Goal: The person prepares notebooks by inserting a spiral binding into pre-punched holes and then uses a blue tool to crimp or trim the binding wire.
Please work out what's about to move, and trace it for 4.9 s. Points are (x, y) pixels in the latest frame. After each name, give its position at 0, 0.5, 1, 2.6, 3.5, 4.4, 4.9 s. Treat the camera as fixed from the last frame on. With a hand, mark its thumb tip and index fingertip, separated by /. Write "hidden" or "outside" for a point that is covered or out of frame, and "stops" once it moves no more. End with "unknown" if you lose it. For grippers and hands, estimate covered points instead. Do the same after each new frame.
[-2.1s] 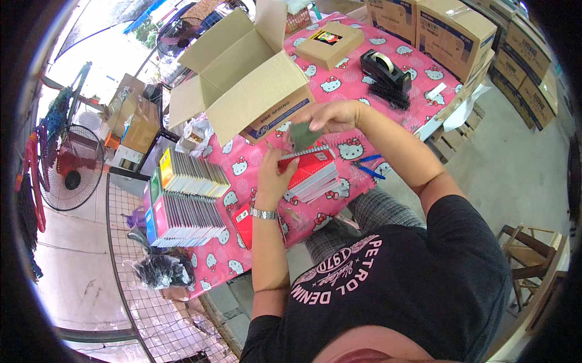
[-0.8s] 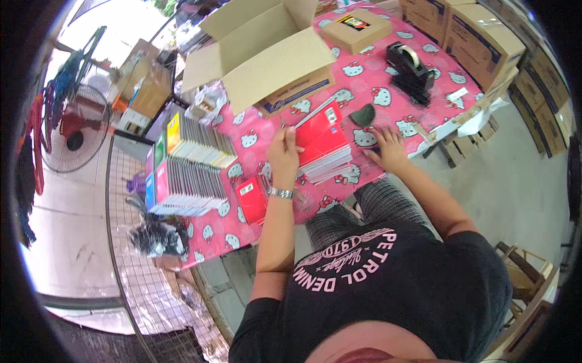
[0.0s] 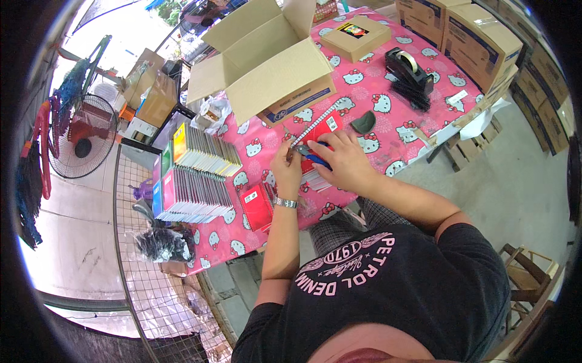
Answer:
dark green rubber pad: (363, 123) (363, 123) (363, 123) (363, 123) (342, 124) (321, 124) (375, 121)
blue-handled pliers: (312, 155) (374, 142) (385, 161) (385, 161) (385, 161) (385, 161) (380, 164)
red notebook: (318, 132) (251, 175) (263, 202) stops
red notebook: (326, 154) (326, 154) (326, 154) (328, 138) (328, 142) (322, 141) (318, 132)
black spiral coil: (313, 125) (251, 172) hidden hidden hidden hidden hidden
black spiral coil: hidden hidden hidden (348, 133) (348, 138) (325, 135) (315, 121)
left hand: (298, 150)/(295, 140) (236, 166)/(232, 161) (306, 166)/(302, 152) (330, 141)/(325, 132) (335, 147)/(321, 135) (312, 142)/(304, 136) (297, 137)/(295, 134)
right hand: (319, 165)/(313, 143) (374, 153)/(376, 136) (391, 109)/(393, 105) (348, 112)/(349, 109) (348, 129)/(330, 128) (327, 126)/(319, 126) (384, 176)/(385, 155)

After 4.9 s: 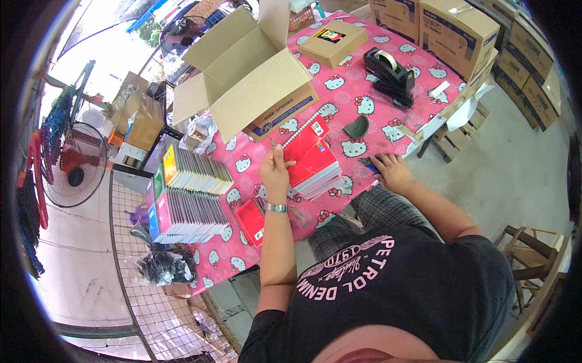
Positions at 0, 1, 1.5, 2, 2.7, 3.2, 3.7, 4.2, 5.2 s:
dark green rubber pad: (356, 127) (356, 127) (356, 127) (356, 127) (356, 127) (356, 127) (340, 135) (325, 142) (311, 136)
blue-handled pliers: (370, 165) (355, 149) (370, 167) stops
red notebook: (305, 141) (239, 195) (245, 209) (248, 218) stops
black spiral coil: (301, 130) (223, 199) hidden hidden hidden hidden hidden hidden hidden
black spiral coil: hidden hidden hidden (384, 94) (342, 140) (342, 142) (341, 156) (335, 155) (321, 148)
left hand: (285, 148)/(283, 145) (236, 212)/(230, 208) (262, 209)/(253, 205) (314, 175)/(315, 165) (311, 158)/(304, 155) (313, 157)/(306, 151) (320, 159)/(315, 151) (320, 161)/(304, 153) (302, 158)/(289, 151)
right hand: (376, 177)/(374, 155) (359, 164)/(358, 146) (386, 108)/(388, 102) (383, 97)/(380, 93) (342, 143)/(328, 138) (337, 147)/(325, 142) (333, 127)/(334, 121) (333, 142)/(322, 141) (315, 139)/(301, 141)

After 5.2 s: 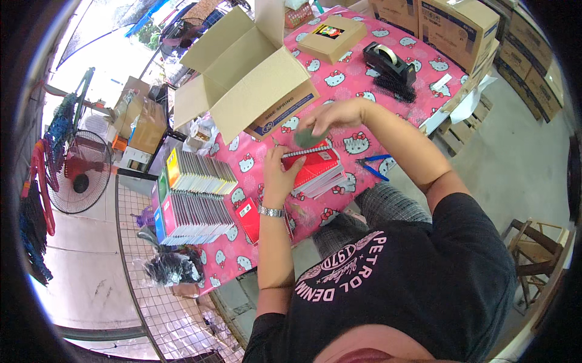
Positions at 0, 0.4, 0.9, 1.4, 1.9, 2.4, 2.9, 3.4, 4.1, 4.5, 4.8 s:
dark green rubber pad: (308, 137) (300, 137) (358, 123) stops
blue-handled pliers: (372, 164) (372, 164) (372, 164) (327, 164) (311, 168) (375, 160) stops
red notebook: (307, 156) (305, 156) (310, 147) (307, 145) (283, 152) (258, 222) (251, 220) stops
red notebook: (316, 170) (316, 170) (316, 170) (316, 170) (316, 170) (316, 170) (311, 152) (306, 153) stops
black spiral coil: (320, 148) (316, 146) (302, 140) (301, 139) (283, 148) hidden hidden hidden hidden hidden hidden
black spiral coil: hidden hidden hidden hidden hidden hidden (385, 86) (334, 141) (331, 142) (327, 144) (327, 144)
left hand: (302, 159)/(289, 152) (297, 159)/(289, 156) (290, 155)/(286, 153) (292, 158)/(288, 152) (267, 171)/(262, 162) (257, 198)/(248, 190) (317, 176)/(315, 164) (310, 154)/(302, 149) (310, 152)/(302, 145) (319, 152)/(312, 140) (319, 152)/(311, 144)
right hand: (313, 139)/(300, 142) (300, 142)/(295, 146) (351, 135)/(355, 118) (335, 174)/(329, 148) (318, 173)/(310, 160) (378, 118)/(379, 106) (389, 93)/(382, 86) (325, 144)/(318, 138) (326, 146)/(315, 135) (325, 148)/(317, 130) (324, 149)/(320, 139)

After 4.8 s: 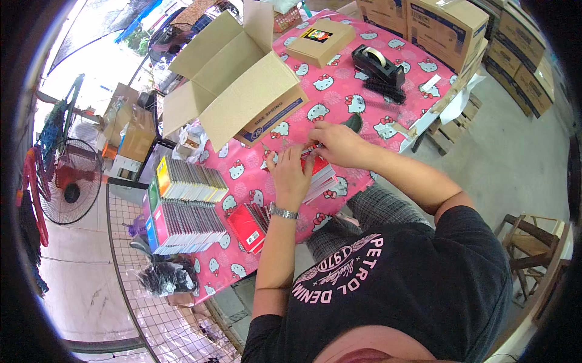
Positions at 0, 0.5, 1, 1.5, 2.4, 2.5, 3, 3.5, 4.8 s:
dark green rubber pad: (354, 123) (354, 123) (346, 127) (309, 139) (299, 143) (305, 135) (306, 140) (307, 141) (347, 128)
black spiral coil: (318, 148) (322, 153) (333, 154) (326, 157) (316, 150) (316, 147) (312, 148) (310, 152) (294, 139)
left hand: (311, 156)/(302, 148) (309, 159)/(303, 151) (313, 161)/(307, 150) (311, 164)/(296, 158) (291, 163)/(279, 161) (291, 161)/(280, 160) (297, 158)/(285, 158) (298, 161)/(285, 159) (286, 155)/(280, 159)
right hand: (316, 153)/(311, 143) (318, 154)/(314, 147) (340, 131)/(345, 118) (314, 138)/(302, 142) (304, 144)/(294, 145) (304, 141)/(295, 142) (311, 140)/(303, 142) (308, 145)/(301, 147) (365, 163)/(364, 139)

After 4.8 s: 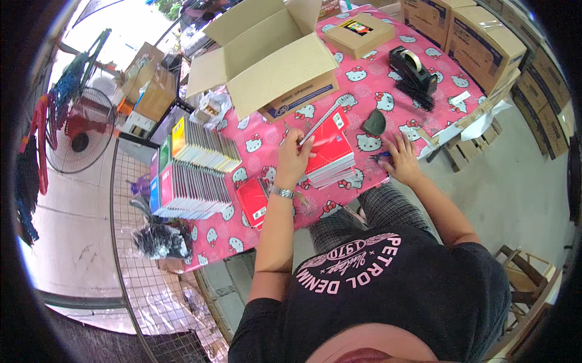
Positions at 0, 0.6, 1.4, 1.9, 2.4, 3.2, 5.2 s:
dark green rubber pad: (374, 123) (374, 123) (374, 123) (374, 123) (374, 123) (374, 123) (349, 121)
blue-handled pliers: (383, 157) (339, 146) (379, 140) (392, 159) stops
red notebook: (324, 130) (324, 130) (247, 181) (253, 203) stops
red notebook: (330, 152) (330, 152) (330, 152) (330, 152) (323, 143) (324, 140) (325, 146)
black spiral coil: (320, 123) (317, 123) (229, 187) hidden hidden hidden hidden
black spiral coil: hidden hidden hidden (407, 105) (369, 110) (351, 133) (353, 140)
left hand: (309, 137)/(303, 140) (305, 137)/(300, 134) (240, 200)/(233, 197) (299, 175)/(293, 166) (316, 151)/(314, 142) (326, 140)/(317, 135) (338, 149)/(322, 137)
right hand: (382, 161)/(386, 138) (341, 163)/(341, 135) (366, 158)/(369, 139) (404, 112)/(403, 106) (370, 121)/(362, 110) (343, 133)/(339, 125) (350, 132)/(336, 130)

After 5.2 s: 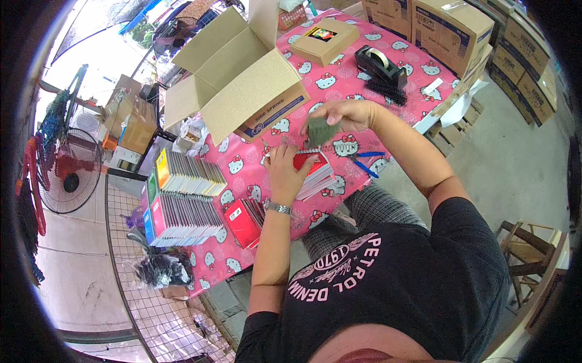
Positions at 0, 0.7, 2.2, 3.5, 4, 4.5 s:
dark green rubber pad: (321, 131) (302, 143) (348, 124) stops
blue-handled pliers: (365, 162) (365, 162) (288, 177) (358, 165) stops
red notebook: (301, 158) (299, 159) (301, 146) (240, 222) stops
red notebook: (314, 165) (314, 165) (314, 165) (301, 159) (292, 159) (292, 158)
black spiral coil: (329, 148) (306, 152) (294, 140) hidden hidden hidden
black spiral coil: hidden hidden hidden (390, 94) (328, 140) (328, 142)
left hand: (316, 159)/(299, 148) (297, 159)/(282, 153) (282, 162)/(279, 155) (314, 177)/(314, 165) (298, 159)/(295, 151) (305, 155)/(298, 149)
right hand: (324, 140)/(311, 140) (310, 142)/(300, 143) (309, 184)/(296, 159) (386, 101)/(384, 95) (326, 146)/(317, 137) (322, 149)/(315, 141)

